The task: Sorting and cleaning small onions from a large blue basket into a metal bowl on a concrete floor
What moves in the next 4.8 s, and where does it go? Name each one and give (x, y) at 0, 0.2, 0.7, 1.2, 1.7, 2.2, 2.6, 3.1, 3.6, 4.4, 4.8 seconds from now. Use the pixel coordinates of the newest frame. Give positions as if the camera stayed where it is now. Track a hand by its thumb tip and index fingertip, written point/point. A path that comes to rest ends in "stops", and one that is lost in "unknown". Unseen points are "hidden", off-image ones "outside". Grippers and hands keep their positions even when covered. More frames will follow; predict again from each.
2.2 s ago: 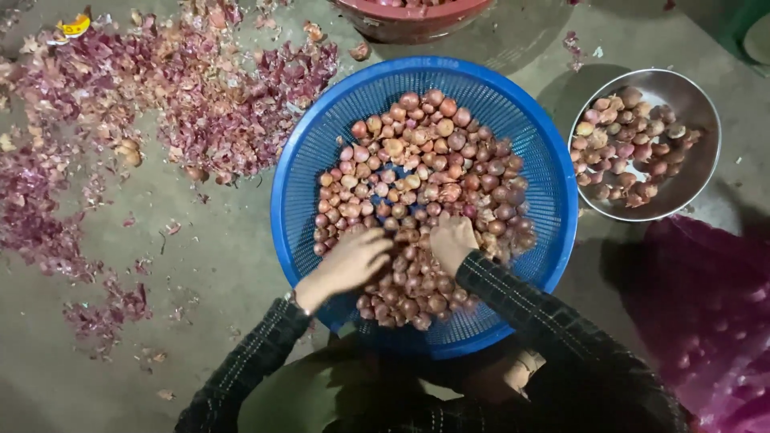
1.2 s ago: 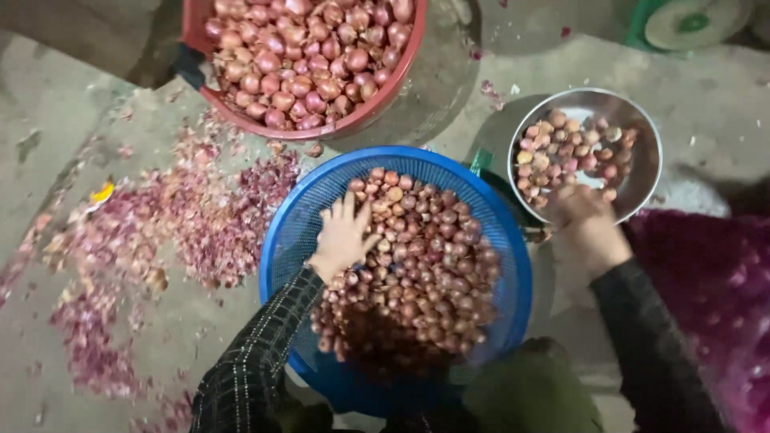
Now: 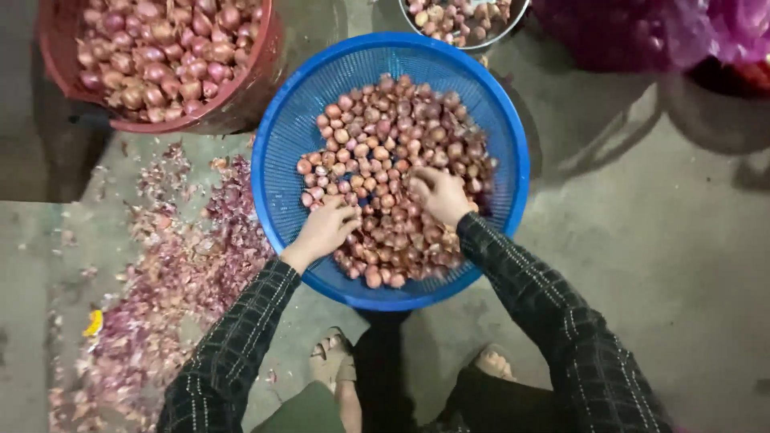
left hand: (361, 223)/(358, 218) (407, 257)/(394, 243) (398, 387)/(402, 350) (372, 289)/(373, 281) (388, 289)/(388, 276) (327, 288)/(328, 288) (362, 347)/(368, 333) (353, 364)/(343, 368) (376, 394)/(373, 369) (322, 346)/(324, 328) (387, 368)/(381, 344)
right hand: (412, 180)/(413, 171) (436, 151)/(431, 155) (435, 183)/(439, 197) (402, 334)/(401, 310) (400, 298)/(417, 306) (406, 284)/(410, 305) (391, 389)/(381, 353) (395, 281)/(402, 277) (429, 287)/(436, 318) (416, 321)/(415, 315) (402, 343)/(399, 335)

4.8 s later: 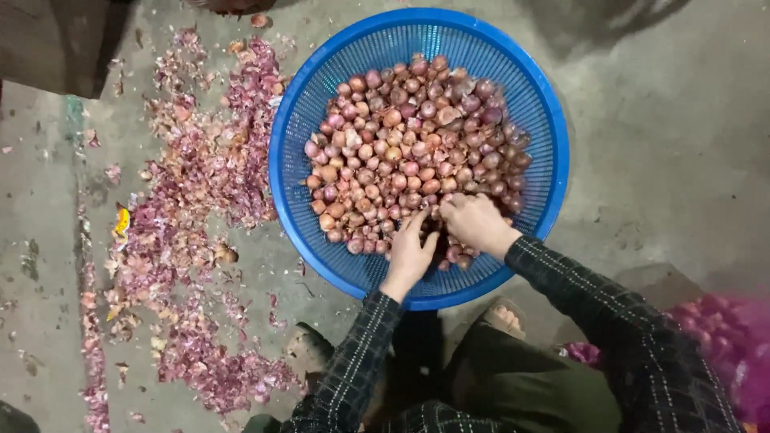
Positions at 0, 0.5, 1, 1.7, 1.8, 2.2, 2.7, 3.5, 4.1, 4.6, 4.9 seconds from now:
large blue plastic basket of small onions: (419, 159) (419, 159) (419, 159) (419, 159) (419, 159) (419, 159) (419, 159) (419, 159) (419, 159) (412, 191) (351, 167)
handful of small onions: hidden (439, 223) (428, 224) (434, 213) (435, 211) (541, 41) hidden hidden hidden hidden hidden
left hand: (435, 233)/(429, 209) (443, 228)/(443, 210) (416, 208)/(426, 223) (422, 216)/(418, 199) (418, 217)/(411, 198) (391, 207)/(372, 162) (368, 182)/(382, 159) (387, 240)/(382, 225) (340, 196)/(316, 177) (271, 247)/(253, 224) (216, 279)/(202, 250)
right hand: (450, 219)/(447, 210) (442, 218)/(436, 211) (422, 236)/(420, 213) (446, 207)/(430, 193) (446, 216)/(429, 194) (547, 24)/(544, 23) (420, 79)/(421, 41) (465, 167)/(465, 153) (505, 127)/(525, 99) (582, 116)/(571, 104) (562, 105)/(545, 110)

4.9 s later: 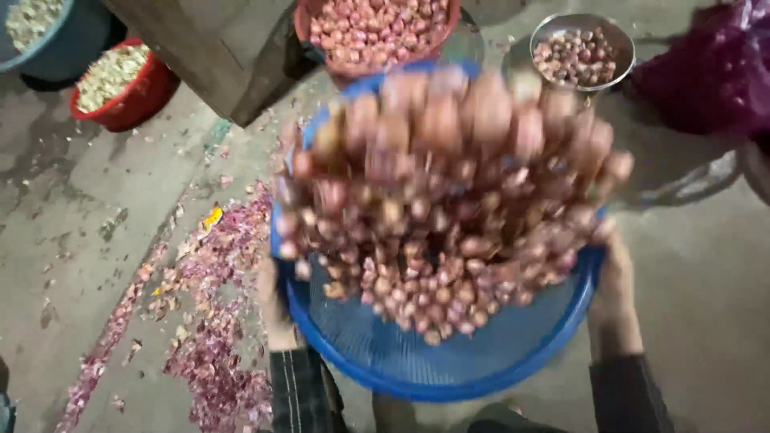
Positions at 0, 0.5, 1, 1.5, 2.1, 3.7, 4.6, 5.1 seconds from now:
large blue plastic basket of small onions: (439, 235) (466, 285) (460, 323) (463, 244) (496, 268) (495, 265) (494, 231) (453, 273)
left hand: (293, 288)/(288, 263) (287, 288)/(292, 262) (309, 292)/(315, 271) (304, 273)/(304, 249) (303, 296)/(306, 273) (317, 264)/(323, 246) (300, 266)/(287, 241) (335, 275)/(325, 272)
right hand: (607, 236)/(593, 237) (587, 287)/(585, 303) (599, 298)/(593, 293) (639, 269)/(633, 253) (689, 342)/(675, 319) (653, 354)/(654, 336) (634, 299)/(630, 285) (579, 286)/(582, 282)

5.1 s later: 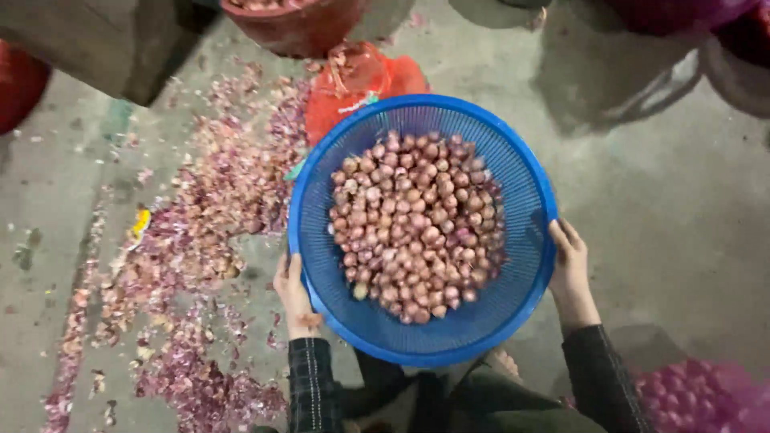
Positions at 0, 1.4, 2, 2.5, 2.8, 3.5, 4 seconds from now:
large blue plastic basket of small onions: (422, 231) (429, 214) stops
left hand: (296, 256)/(285, 253) (392, 213)/(391, 188) (383, 228)/(377, 220) (365, 257)/(360, 253) (377, 271)/(364, 265) (430, 288)/(429, 287) (410, 272)/(415, 267)
right hand: (553, 219)/(555, 213) (496, 214)/(502, 210) (453, 277)/(458, 281) (457, 283)/(461, 287) (470, 264)/(476, 257) (430, 293)/(425, 265) (441, 273)/(440, 267)

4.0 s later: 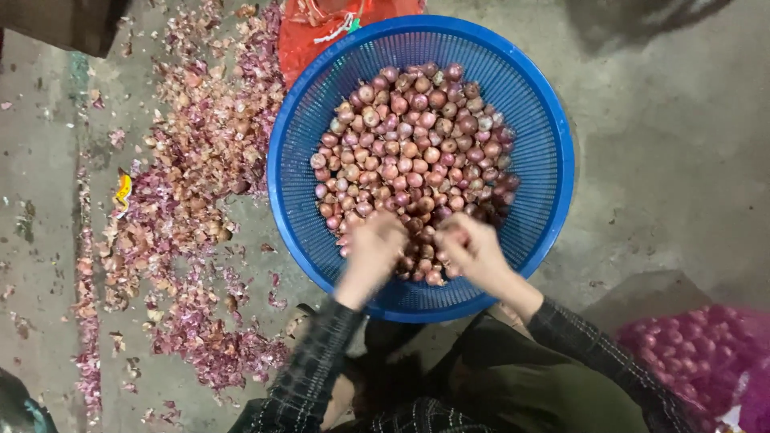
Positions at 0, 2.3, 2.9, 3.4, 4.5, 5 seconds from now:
left hand: (402, 236)/(408, 231) (447, 240)/(435, 238) (386, 219)/(378, 223) (401, 233)/(398, 235) (358, 253)/(355, 228) (372, 215)/(379, 211)
right hand: (438, 235)/(436, 228) (387, 349)/(376, 347) (496, 199)/(489, 209) (599, 159)/(626, 129) (489, 176)/(483, 195) (485, 184)/(481, 196)

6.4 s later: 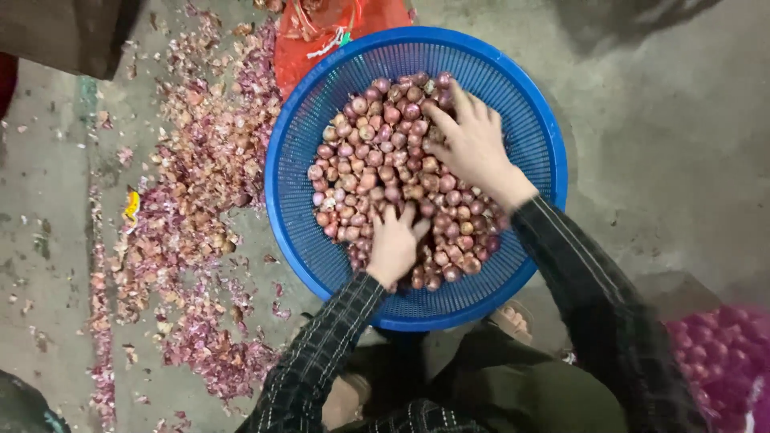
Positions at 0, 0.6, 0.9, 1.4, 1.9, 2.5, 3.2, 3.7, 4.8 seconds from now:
left hand: (420, 235)/(421, 225) (428, 161)/(429, 145) (424, 173)/(431, 166) (439, 190)/(443, 184) (449, 139)/(437, 115) (411, 213)/(401, 194) (426, 112)/(427, 110) (339, 127)/(337, 124) (420, 234)/(419, 226)
right hand: (435, 148)/(432, 109) (429, 168)/(433, 142) (427, 179)/(427, 156) (440, 173)/(442, 177) (483, 120)/(484, 88) (435, 209)/(435, 200) (456, 202)/(451, 180) (482, 179)/(476, 165) (485, 186)/(494, 175)

